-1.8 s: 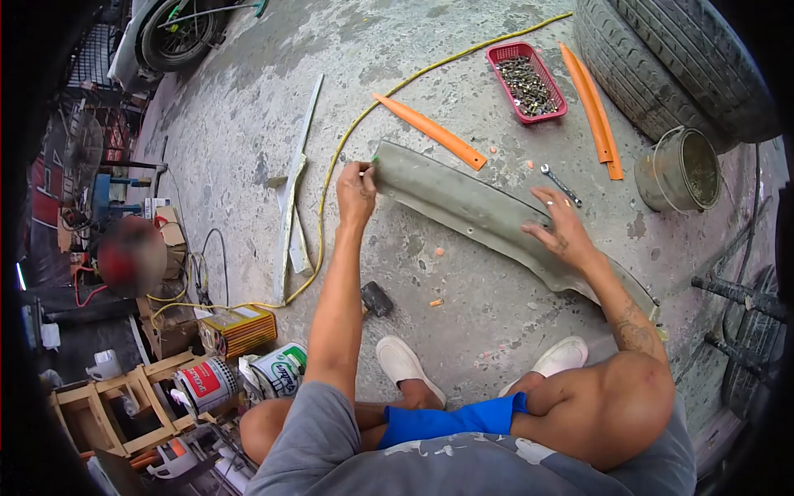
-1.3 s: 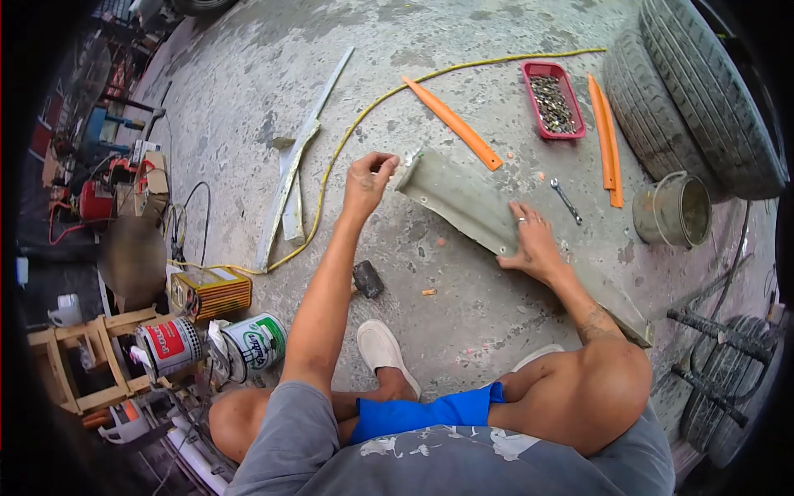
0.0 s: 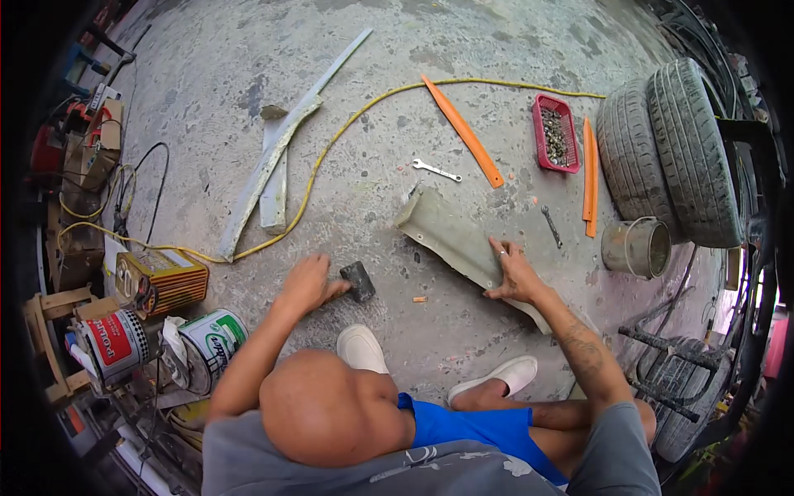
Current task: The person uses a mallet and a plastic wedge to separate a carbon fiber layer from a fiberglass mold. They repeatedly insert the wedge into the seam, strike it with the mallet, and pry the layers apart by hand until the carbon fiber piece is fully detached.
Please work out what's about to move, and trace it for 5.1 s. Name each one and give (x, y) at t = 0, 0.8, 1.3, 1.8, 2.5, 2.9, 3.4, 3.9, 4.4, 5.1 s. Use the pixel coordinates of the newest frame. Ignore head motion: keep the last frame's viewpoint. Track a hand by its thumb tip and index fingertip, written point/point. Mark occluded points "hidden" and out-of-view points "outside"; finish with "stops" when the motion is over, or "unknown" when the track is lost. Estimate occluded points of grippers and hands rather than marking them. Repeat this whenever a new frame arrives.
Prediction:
long grey-green fiberglass mold: (486, 260) (507, 273) (504, 273) (517, 260) (518, 264) (518, 261) (508, 254) (485, 277) stops
black rubber mallet with wooden handle: (349, 284) (447, 302) (439, 284) (372, 202) (417, 223) (384, 199) (353, 253) stops
shiny silver wrench: (437, 170) (437, 170) (437, 170) (437, 170) (437, 170) (437, 170) (437, 170) (437, 170) (432, 168) (410, 164)
left hand: (343, 278)/(327, 264) (416, 291)/(407, 274) (415, 299)/(408, 280) (366, 223)/(348, 224) (397, 232)/(380, 223) (367, 223)/(353, 215) (345, 267)/(334, 259) (417, 164)/(424, 150) (423, 169)/(421, 161) (404, 209)/(402, 212)
right hand: (489, 293)/(493, 233) (491, 273)/(490, 233) (490, 278)/(488, 240) (494, 259)/(492, 237) (494, 261)/(490, 236) (493, 260)/(491, 234) (499, 258)/(497, 229) (479, 297)/(477, 256) (453, 279)/(475, 232) (457, 276)/(483, 241)

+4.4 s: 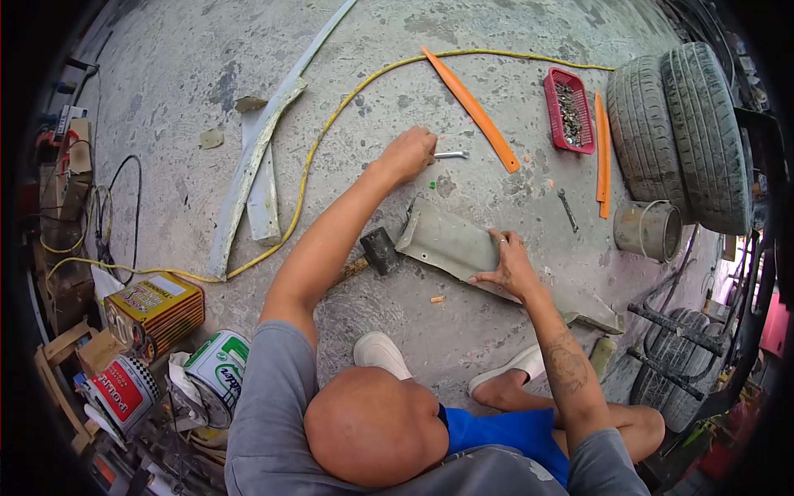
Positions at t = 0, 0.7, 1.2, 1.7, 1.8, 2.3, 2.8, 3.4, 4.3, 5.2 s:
long grey-green fiberglass mold: (506, 265) (507, 275) (518, 274) (518, 272) (522, 278) (514, 283) (508, 281) (501, 273) stops
orange plastic wedge: (475, 110) (475, 110) (475, 110) (461, 116) (467, 114) (325, 147) (344, 175) (345, 176) (404, 138) (406, 153)
shiny silver wrench: (443, 155) (421, 156) (429, 154) (422, 154) (421, 155) (413, 155) stops
left hand: (433, 156)/(430, 148) (418, 209)/(415, 210) (426, 169)/(424, 165) (476, 126)/(484, 123) (485, 124)/(488, 120) (310, 121)/(301, 116) (328, 152)/(321, 152) (329, 153)/(321, 152) (396, 108)/(391, 104) (405, 126)/(400, 120)
right hand: (473, 277)/(493, 224) (477, 274)/(505, 237) (480, 275)/(506, 236) (486, 278)/(505, 239) (495, 284)/(512, 245) (429, 245)/(444, 258) (432, 239)/(442, 257) (448, 214)/(450, 225) stops

